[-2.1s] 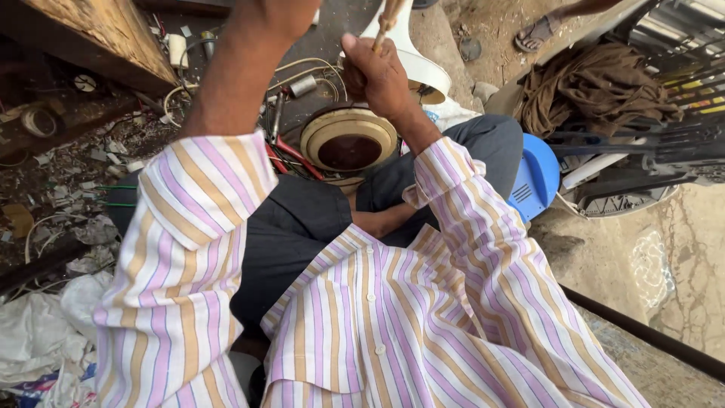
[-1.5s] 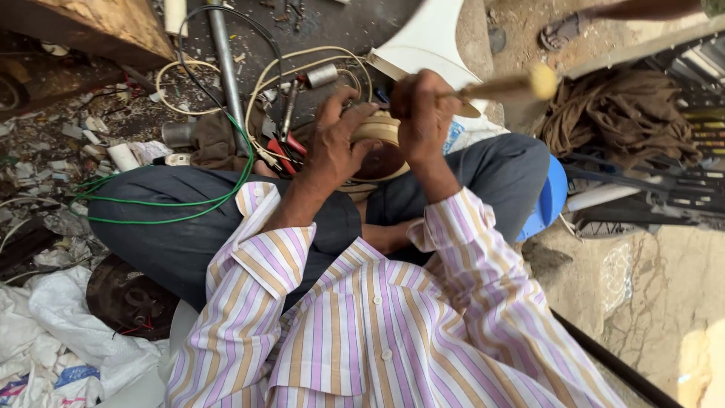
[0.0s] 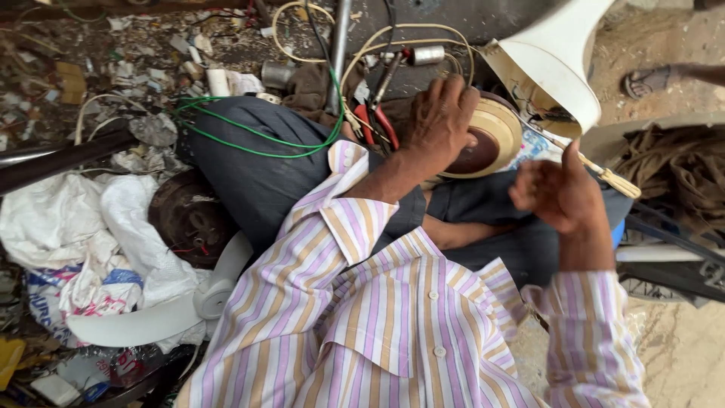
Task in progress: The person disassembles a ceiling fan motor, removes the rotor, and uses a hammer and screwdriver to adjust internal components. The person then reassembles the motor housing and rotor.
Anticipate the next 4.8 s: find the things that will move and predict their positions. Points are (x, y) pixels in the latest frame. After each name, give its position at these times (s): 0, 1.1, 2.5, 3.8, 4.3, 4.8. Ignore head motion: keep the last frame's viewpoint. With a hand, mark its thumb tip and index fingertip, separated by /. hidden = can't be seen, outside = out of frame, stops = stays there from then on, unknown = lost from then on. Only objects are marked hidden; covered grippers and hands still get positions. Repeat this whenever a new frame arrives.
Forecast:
long cream-handled screwdriver: (578, 156) (564, 115) (618, 199) (611, 184) (612, 197) (607, 197)
small blue-handled screwdriver: hidden hidden hidden (467, 103) (403, 77) (400, 82)
cream and brown fan motor cover: (476, 138) (456, 144) (475, 150) stops
fan motor body with copper stator: (481, 101) (458, 109) (486, 120) stops
left hand: (475, 140)/(475, 97) (462, 144)/(457, 102) (368, 90)/(363, 90) (447, 86)/(444, 86) (379, 59)/(386, 56) (374, 59)/(379, 61)
right hand: (573, 142)/(540, 156) (560, 116)/(554, 117) (569, 176)/(562, 163) (563, 177)/(559, 161) (562, 179)/(561, 167) (558, 181)/(556, 170)

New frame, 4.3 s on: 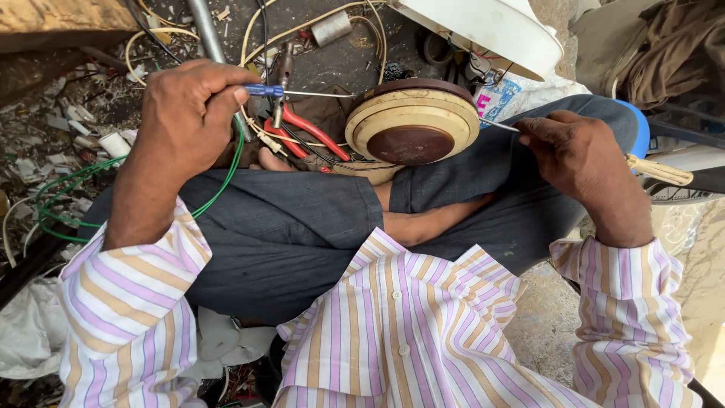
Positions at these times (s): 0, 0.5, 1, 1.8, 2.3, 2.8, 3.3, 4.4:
long cream-handled screwdriver: (589, 150) (582, 150) (607, 135) (565, 218) (567, 217) (562, 189) (471, 159) (438, 233)
small blue-handled screwdriver: (283, 92) (285, 94) (306, 104) (320, 169) (335, 179) (347, 186) hidden hidden
cream and brown fan motor cover: (412, 128) (412, 128) (405, 125) (409, 128) (410, 119) (431, 115) (417, 136) (363, 135)
fan motor body with copper stator: (415, 87) (415, 87) (408, 82) (410, 83) (408, 70) (384, 101) (380, 113) (227, 105)
yellow-edged rotor ring: hidden hidden hidden hidden hidden (392, 105) (388, 122) (223, 110)
left hand: (241, 89)/(250, 77) (239, 85)/(249, 80) (308, 110)/(314, 104) (336, 150)/(343, 158) (350, 149)/(355, 158) (359, 171)/(361, 161) (378, 173)/(361, 146) (87, 151)/(140, 112)
right hand: (525, 135)/(522, 121) (521, 139)/(517, 125) (525, 134)/(517, 118) (506, 166)/(506, 163) (500, 161)/(497, 158) (531, 134)/(531, 127) (460, 122)/(432, 83) (426, 204)/(410, 183)

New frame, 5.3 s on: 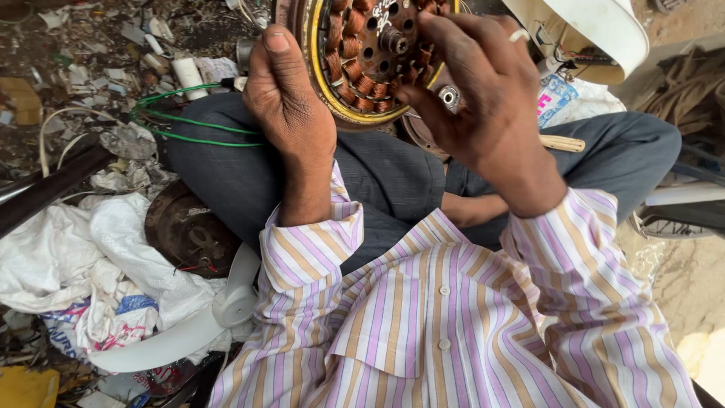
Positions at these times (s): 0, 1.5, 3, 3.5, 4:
fan motor body with copper stator: (379, 43) (385, 52) (398, 90) (383, 78) (380, 45)
yellow-edged rotor ring: (377, 45) (382, 55) (403, 97) (488, 112) (468, 112)
left hand: (277, 49)/(310, 50) (321, 38)/(334, 35) (382, 47)/(367, 73) (323, 32)/(323, 55) outside
right hand: (407, 90)/(437, 27) (393, 54)/(431, 10) (408, 58)/(401, 62) (448, 121)/(489, 53) (384, 96)/(402, 4)

